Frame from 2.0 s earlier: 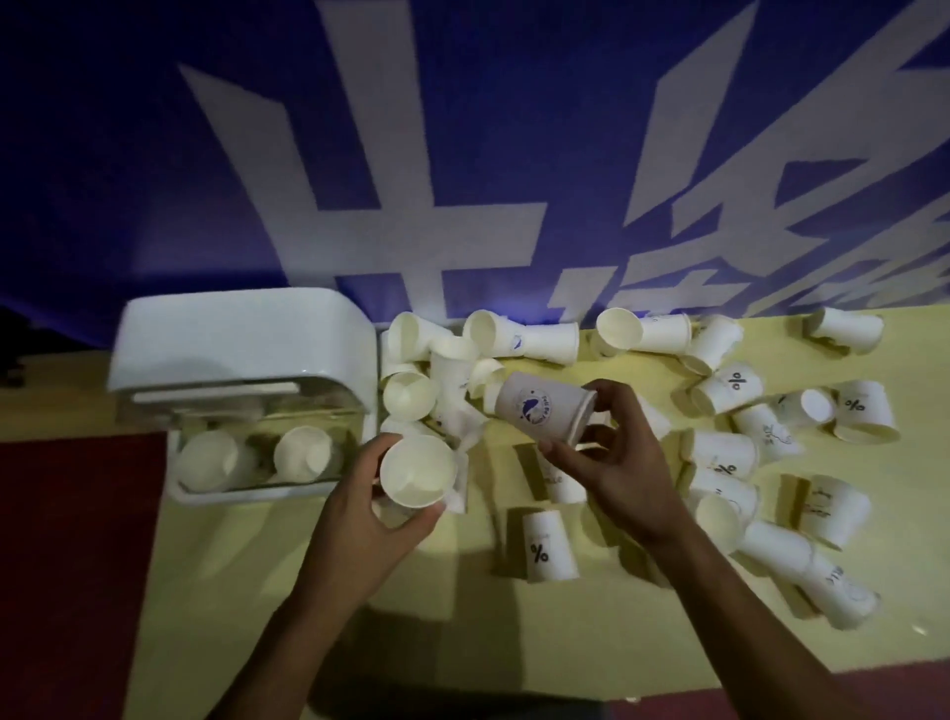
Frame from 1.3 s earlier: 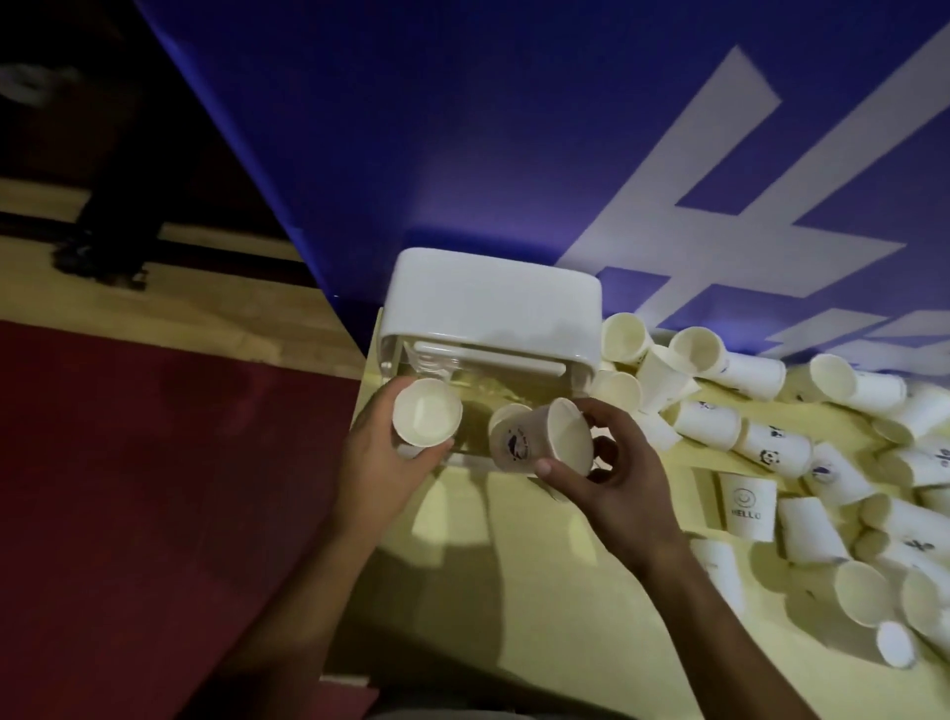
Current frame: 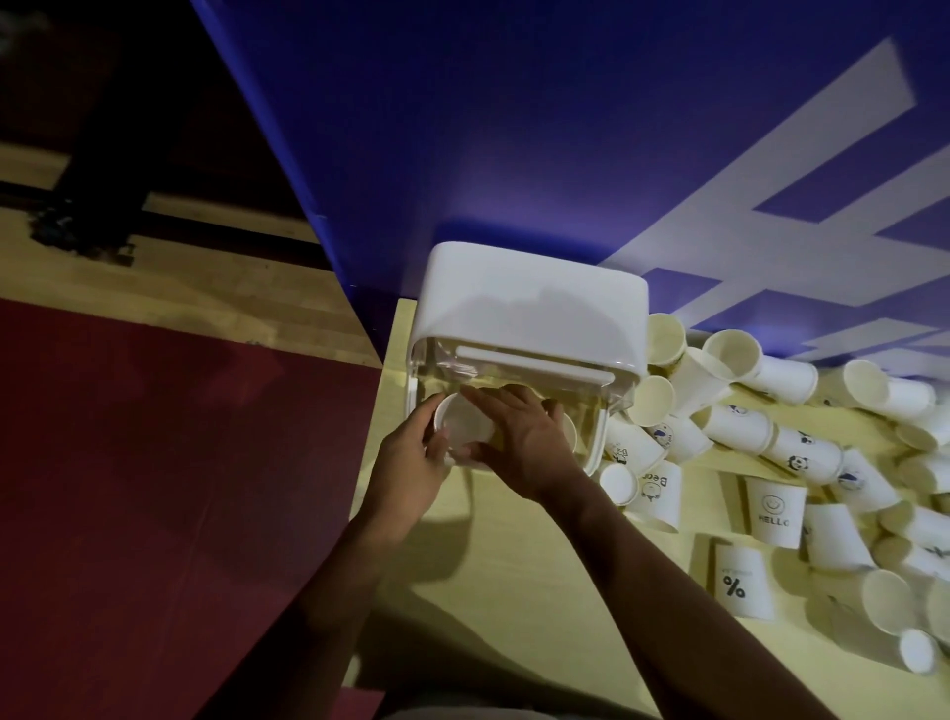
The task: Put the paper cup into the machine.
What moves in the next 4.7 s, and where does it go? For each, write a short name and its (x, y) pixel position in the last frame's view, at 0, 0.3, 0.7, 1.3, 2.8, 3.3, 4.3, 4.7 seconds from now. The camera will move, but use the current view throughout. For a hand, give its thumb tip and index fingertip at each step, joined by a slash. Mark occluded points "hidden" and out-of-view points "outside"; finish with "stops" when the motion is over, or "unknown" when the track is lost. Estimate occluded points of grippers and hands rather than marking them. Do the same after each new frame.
paper cup with panda print: (803, 454) (803, 454) (803, 454) (803, 454) (823, 481) (501, 440) hidden hidden
white paper cup: (857, 384) (857, 384) (857, 384) (857, 384) (876, 448) (640, 466) (466, 415) (457, 411)
left hand: (443, 429)/(446, 392) (446, 433)/(438, 396) (529, 469)/(514, 443) (863, 493)/(866, 430) (866, 528)/(823, 446) (538, 476)/(488, 409) (421, 420)/(423, 389) (433, 424)/(438, 387)
right hand: (456, 443)/(467, 382) (456, 439)/(452, 377) (610, 493)/(585, 473) (940, 590)/(928, 568) (949, 472)/outside (669, 506)/(695, 453) (445, 452)/(486, 389) (452, 442)/(483, 383)

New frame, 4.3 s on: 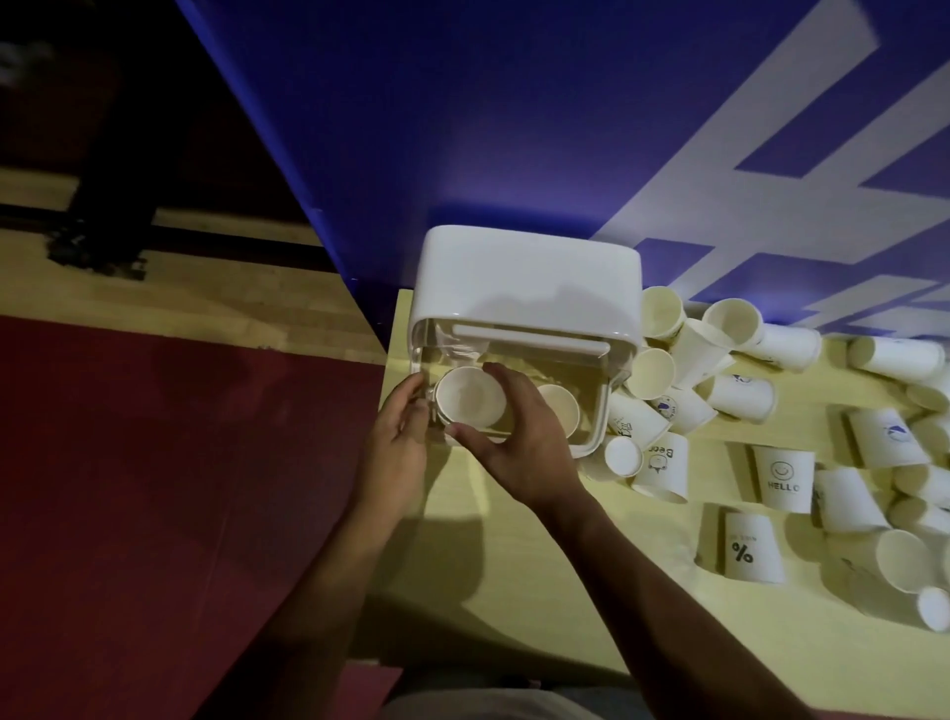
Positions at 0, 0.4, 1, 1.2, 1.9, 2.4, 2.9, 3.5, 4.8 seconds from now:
white paper cup: (471, 398) (463, 396) (403, 401) (403, 401) (403, 401) (403, 401) (403, 401) (403, 401) hidden
paper cup with percent sign: (932, 434) (932, 434) (932, 434) (932, 434) (932, 434) outside (940, 438) (766, 446) (458, 395)
paper cup with blue logo: outside outside outside outside outside outside outside outside (521, 391)
left hand: (425, 400)/(425, 370) (437, 404)/(440, 369) (698, 433)/(704, 404) (854, 445)/(852, 407) outside outside outside (828, 501)/(802, 395) (488, 420)/(453, 351)
right hand: (448, 427)/(485, 366) (455, 420)/(484, 362) (706, 500)/(692, 491) (846, 535)/(837, 527) outside outside outside outside (491, 425)/(533, 345)

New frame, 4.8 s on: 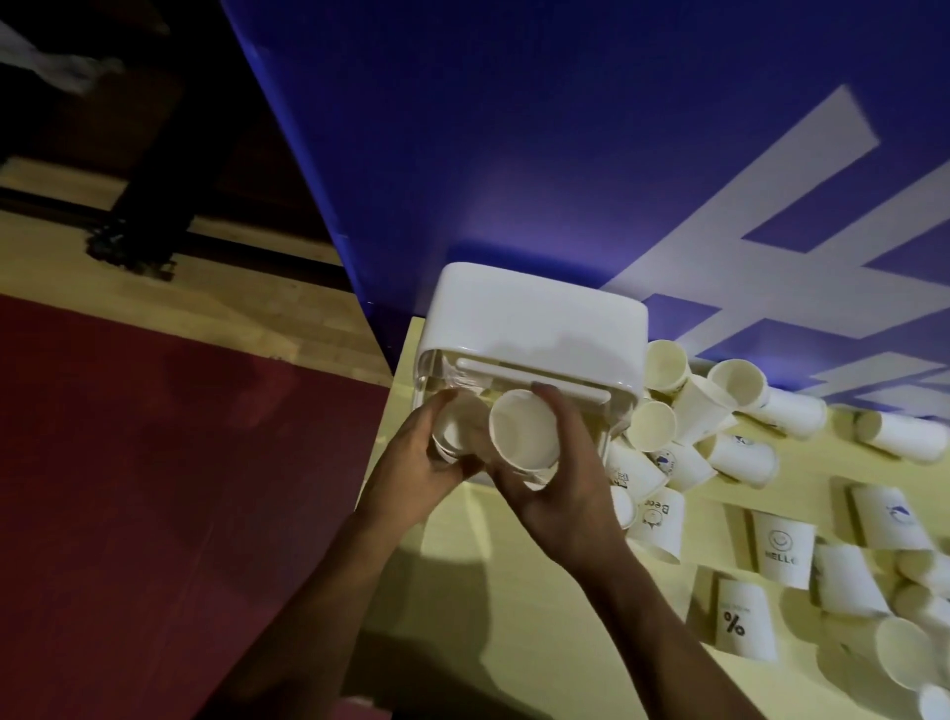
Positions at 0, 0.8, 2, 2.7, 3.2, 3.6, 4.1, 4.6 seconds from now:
paper cup with blue logo: (520, 430) (462, 427) (456, 428) (456, 428) (456, 428) (456, 428) (456, 428) hidden
paper cup with blue logo: (739, 386) (739, 386) (739, 386) (739, 386) (790, 410) (795, 436) (711, 491) (484, 442)
white paper cup with dark print: (901, 435) (901, 435) (901, 435) (901, 435) (901, 435) (891, 435) (916, 442) (673, 445)
left hand: (485, 456)/(457, 383) (458, 481)/(433, 396) (793, 465)/(779, 424) (768, 393)/(740, 376) (803, 430)/(806, 425) (827, 469)/(824, 437) (752, 522)/(736, 472) (512, 472)/(485, 413)
right hand: (486, 462)/(535, 387) (447, 452)/(480, 391) (840, 569)/(843, 554) outside (911, 461)/(934, 421) (900, 446)/(916, 418) (932, 441)/(949, 422) (688, 464)/(714, 402)

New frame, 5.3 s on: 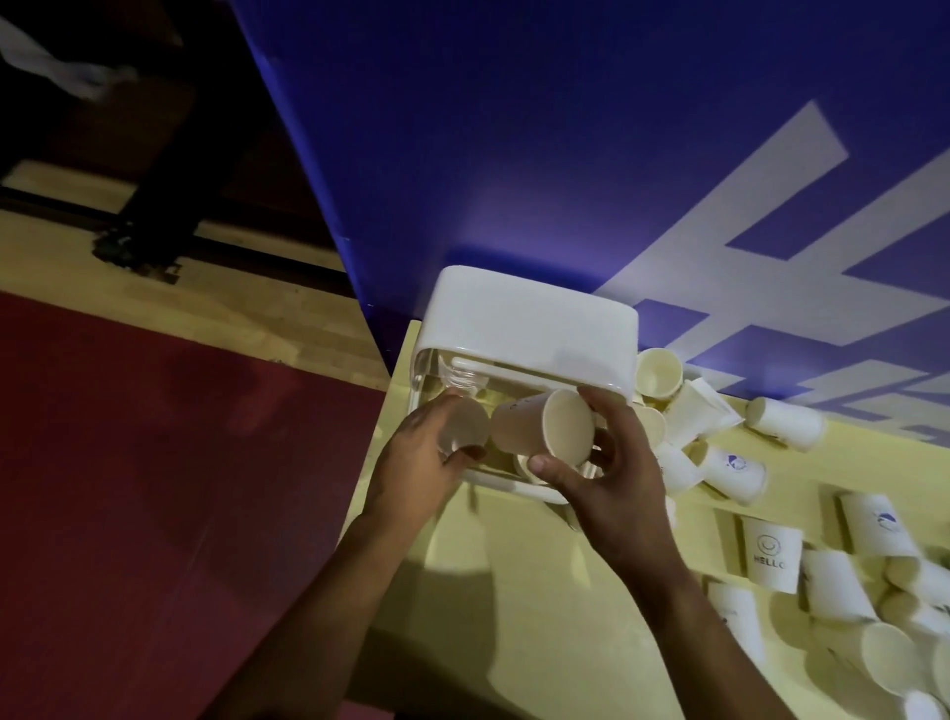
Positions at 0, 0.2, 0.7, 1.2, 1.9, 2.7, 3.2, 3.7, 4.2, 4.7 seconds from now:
white paper cup with dark print: (543, 426) (497, 420) (460, 422) stops
paper cup with HELLO smiley: (692, 411) (692, 411) (692, 411) (692, 411) (694, 412) (774, 486) (747, 497) (545, 459) (537, 454) hidden
paper cup with blue logo: (877, 526) (877, 526) (877, 526) (877, 526) (877, 526) (877, 526) (946, 516) (714, 501) (674, 507) (560, 456)
left hand: (480, 452)/(464, 395) (475, 460)/(462, 389) (429, 416)/(447, 389) (436, 424)/(444, 393) (750, 452)/(712, 403) (855, 534)/(839, 473) (837, 547)/(796, 475) (587, 496)/(550, 430) (565, 487)/(546, 423) (529, 494)/(519, 421)
right hand: (530, 461)/(574, 391) (475, 457)/(526, 379) (435, 450)/(471, 384) (445, 450)/(472, 383) (833, 593)/(819, 583) (882, 542)/(905, 533) outside (718, 519)/(752, 471) (661, 524)/(708, 478) (536, 481)/(575, 428)

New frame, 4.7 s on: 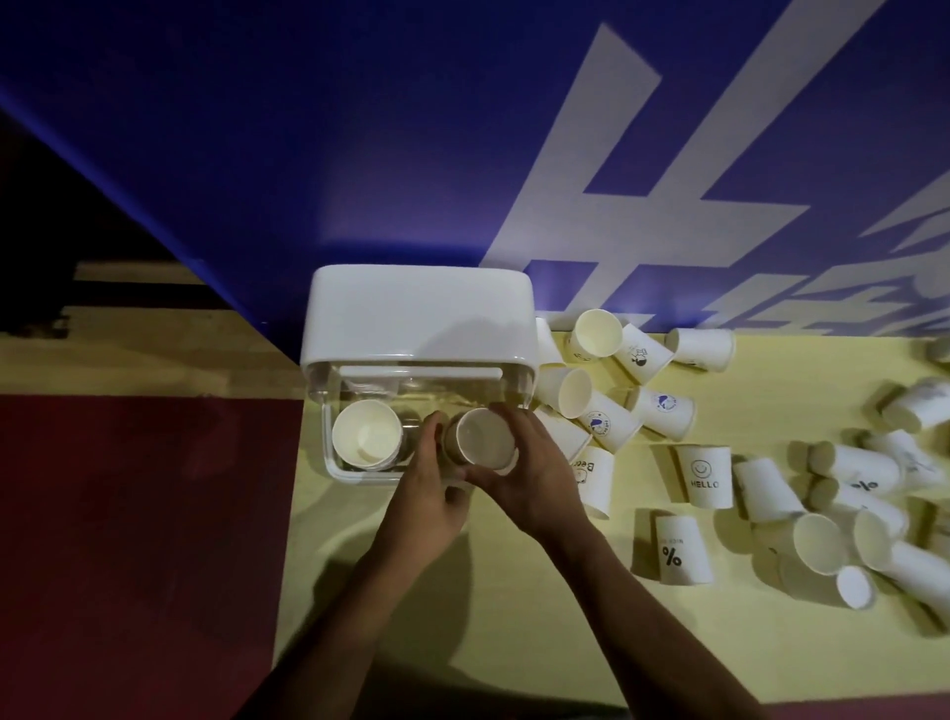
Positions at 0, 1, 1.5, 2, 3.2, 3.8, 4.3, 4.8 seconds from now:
paper cup with blue logo: (663, 411) (663, 411) (678, 414) (753, 410) (551, 458) (475, 440) hidden hidden
paper cup with line drawing: (917, 405) (917, 405) (917, 405) (917, 405) (693, 434) (583, 457) (483, 441) (473, 437)
left hand: (461, 483)/(435, 413) (643, 468)/(641, 420) (692, 434)/(706, 391) (801, 444)/(772, 377) (605, 488)/(547, 427) (497, 467)/(464, 407) (451, 462)/(436, 417) (462, 455)/(447, 413)
right hand: (457, 473)/(489, 409) (674, 485)/(669, 466) (946, 517)/(938, 504) outside (713, 470)/(731, 412) (569, 497)/(608, 430) (464, 475)/(496, 412) (468, 466)/(489, 400)

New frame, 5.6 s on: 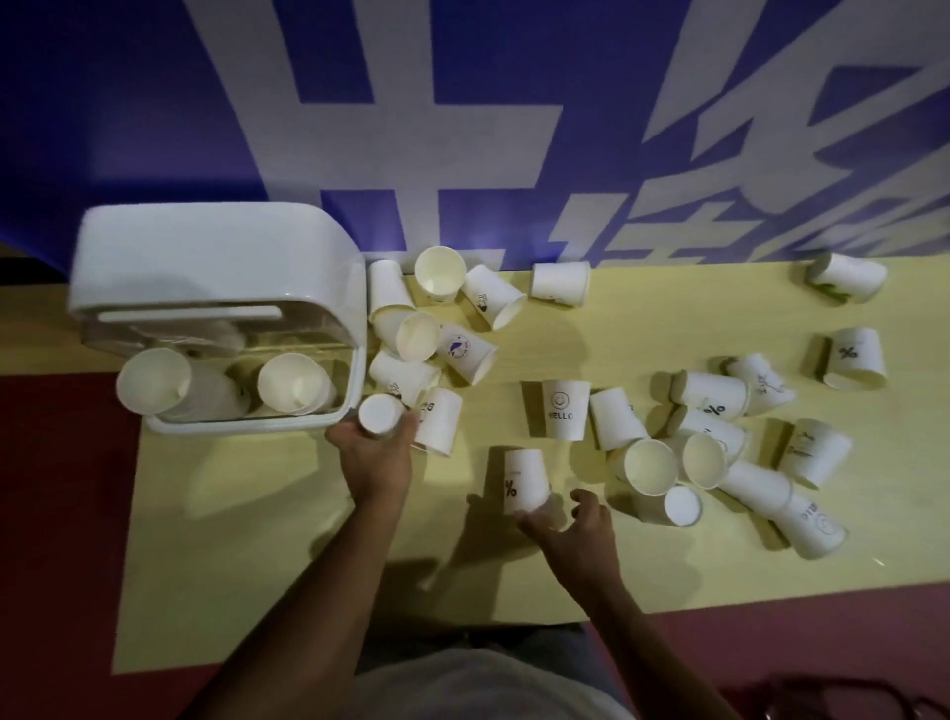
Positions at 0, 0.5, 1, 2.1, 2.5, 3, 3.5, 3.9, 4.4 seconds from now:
paper cup with blue logo: (380, 416) (376, 451) (306, 450) (258, 406) hidden hidden hidden hidden hidden
paper cup with percent sign: (525, 481) (519, 475) (500, 441) (271, 381) (283, 379) stops
white paper cup: (404, 376) (404, 376) (404, 376) (404, 376) (404, 376) (404, 376) (385, 368) (440, 378) (425, 416)
paper cup with HELLO smiley: (566, 408) (566, 408) (566, 408) (566, 408) (566, 408) (566, 408) (566, 408) (564, 408) (552, 377)
left hand: (416, 414)/(364, 418) (385, 445)/(349, 462) (312, 454)/(282, 449) (278, 383)/(275, 355) (272, 424)/(259, 355) (264, 420)/(232, 366) (409, 410)/(436, 374) (456, 408)/(435, 346) (462, 441)/(414, 392)
right hand: (517, 518)/(570, 495) (493, 499)/(531, 504) (487, 475)/(529, 443) (242, 423)/(300, 341) (236, 408)/(277, 338) (276, 405)/(302, 354) (513, 474)/(511, 466) (579, 404)/(598, 411) (543, 364)/(582, 345)

